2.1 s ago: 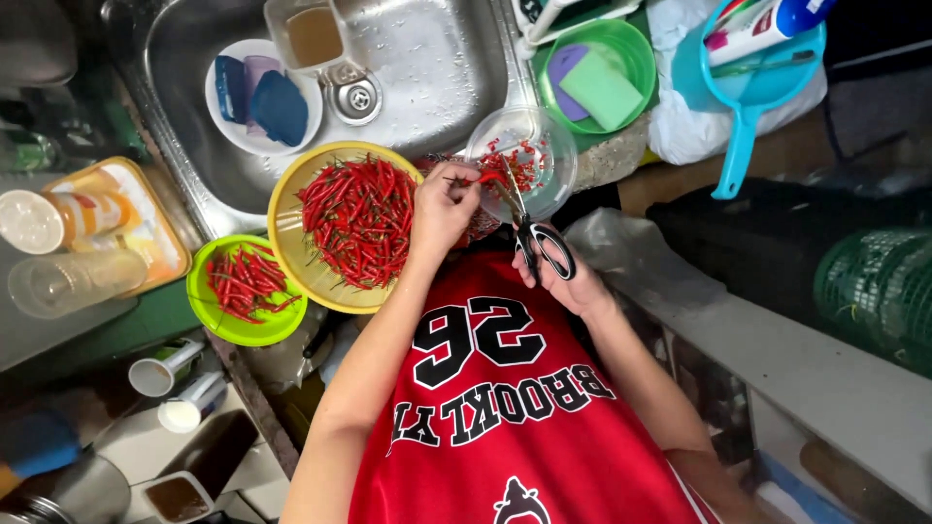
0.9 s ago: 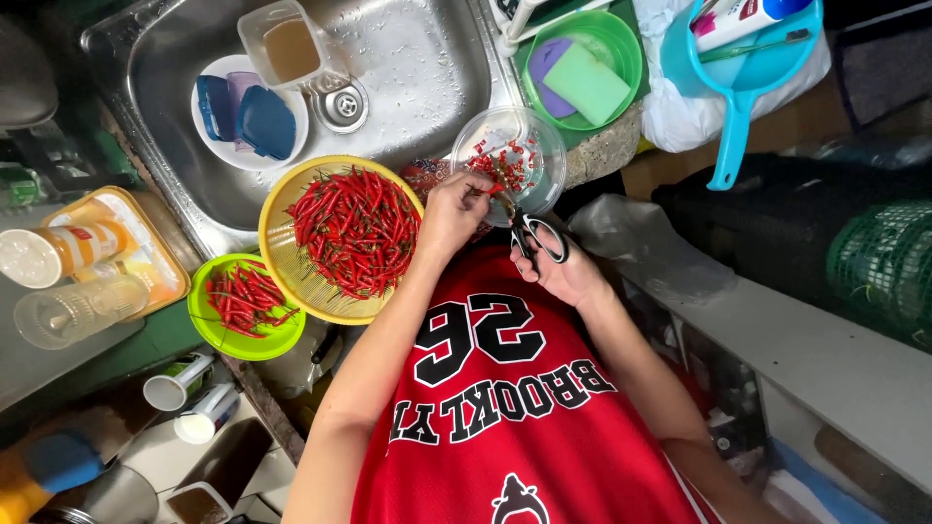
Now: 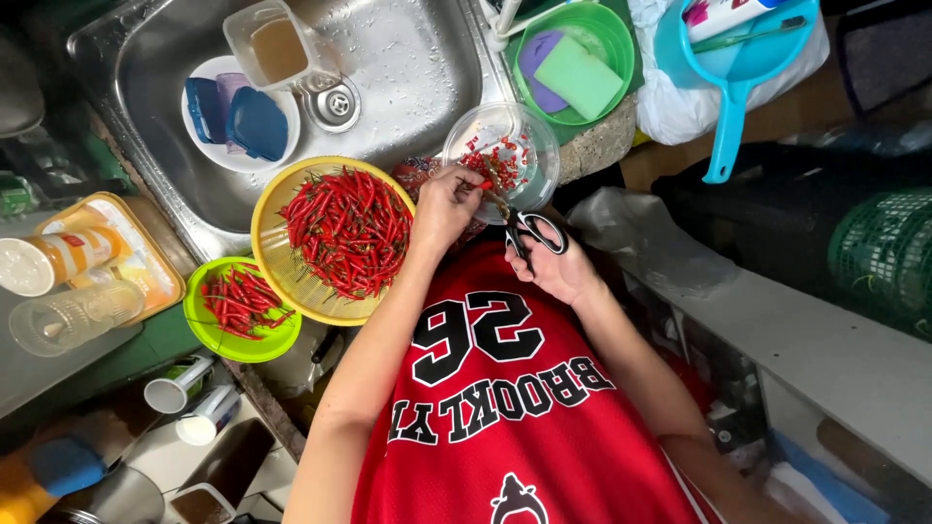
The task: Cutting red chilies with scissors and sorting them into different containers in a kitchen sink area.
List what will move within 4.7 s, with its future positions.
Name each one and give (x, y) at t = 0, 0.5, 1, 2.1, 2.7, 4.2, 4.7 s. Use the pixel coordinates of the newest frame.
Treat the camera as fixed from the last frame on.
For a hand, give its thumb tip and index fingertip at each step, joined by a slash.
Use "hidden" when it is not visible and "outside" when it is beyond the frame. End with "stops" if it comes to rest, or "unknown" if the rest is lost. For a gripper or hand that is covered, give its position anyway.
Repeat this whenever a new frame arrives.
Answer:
black-handled scissors: (517, 220) (518, 219) (517, 221) (513, 223) (519, 205) (505, 236) (511, 238)
right hand: (538, 223)/(516, 228) (535, 221)/(519, 226) (534, 226)/(518, 228) (523, 237)/(513, 227) (534, 207)/(523, 225) (521, 238)/(512, 252) (525, 243)/(514, 256)

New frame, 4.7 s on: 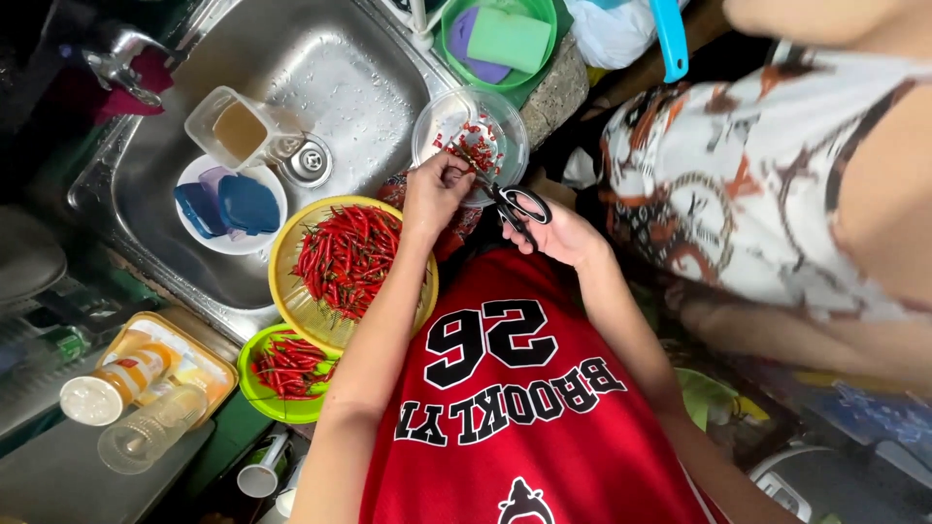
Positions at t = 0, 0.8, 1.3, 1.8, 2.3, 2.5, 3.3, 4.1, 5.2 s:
black-handled scissors: (504, 199) (510, 200) (515, 196) (517, 197) (512, 196) (513, 190) (522, 173) (513, 214) (509, 164)
left hand: (474, 180)/(468, 172) (471, 173)/(463, 163) (472, 181)/(470, 173) (471, 176)/(472, 175) (473, 175)/(472, 172) (473, 173)/(473, 169) (324, 298)/(319, 295) (364, 274)/(367, 272) (371, 263)/(366, 266)
right hand: (518, 197)/(514, 216) (533, 207)/(520, 220) (534, 203)/(523, 210) (524, 213)/(512, 195) (523, 210)/(512, 197) (529, 197)/(516, 200) (540, 177)/(529, 181) (533, 222)/(527, 225) (532, 166)/(528, 166)

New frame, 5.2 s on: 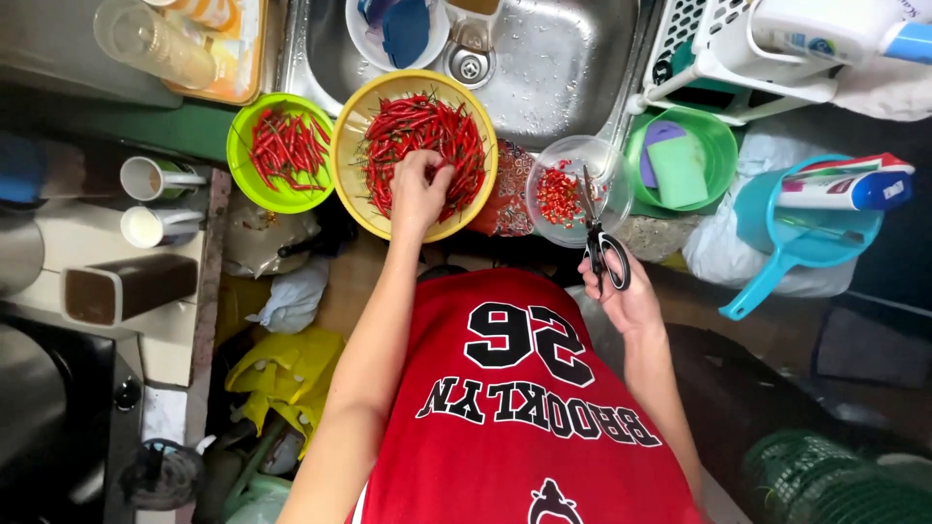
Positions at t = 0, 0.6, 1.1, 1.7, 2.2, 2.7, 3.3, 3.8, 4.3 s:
black-handled scissors: (596, 236) (583, 232) (578, 238) (581, 244) (581, 246) (577, 245) (580, 251) stops
red chili pepper: hidden hidden hidden hidden hidden (426, 147) (537, 182) (554, 205) (555, 204)
left hand: (450, 171)/(441, 168) (460, 170)/(456, 162) (463, 171)/(459, 157) (439, 161)/(435, 148) (424, 161)/(420, 149) (427, 154)/(422, 142) (525, 186)/(523, 175) (550, 207)/(549, 199) (551, 205)/(549, 199)
right hand: (606, 255)/(602, 252) (595, 253)/(588, 246) (588, 259)/(582, 255) (590, 263)/(583, 252) (589, 263)/(581, 250) (584, 264)/(575, 249) (598, 275)/(580, 248) (575, 271)/(571, 248) (577, 270)/(571, 254)

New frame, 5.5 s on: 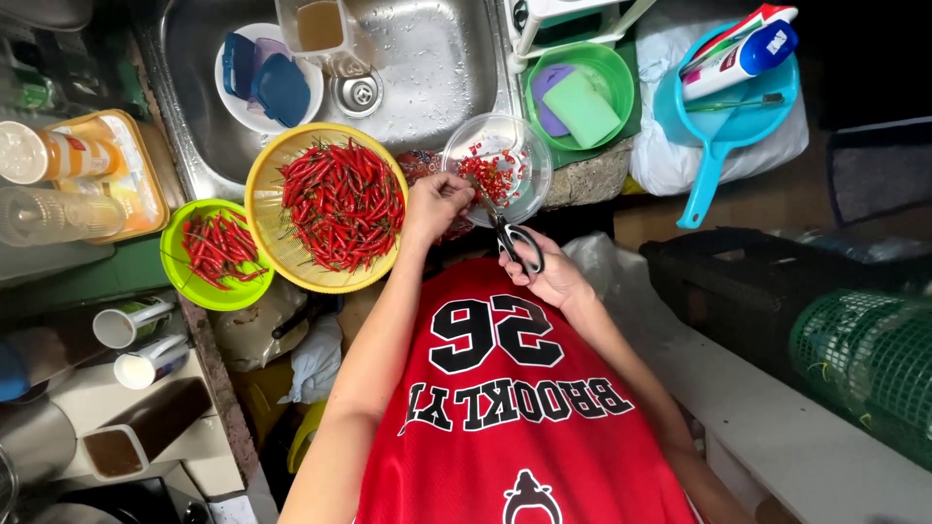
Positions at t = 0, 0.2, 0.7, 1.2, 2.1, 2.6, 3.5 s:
right hand: (515, 245)/(506, 236) (525, 232)/(502, 234) (515, 246)/(513, 237) (527, 234)/(514, 243) (530, 230)/(511, 236) (518, 243)/(509, 227) (518, 241)/(505, 227)

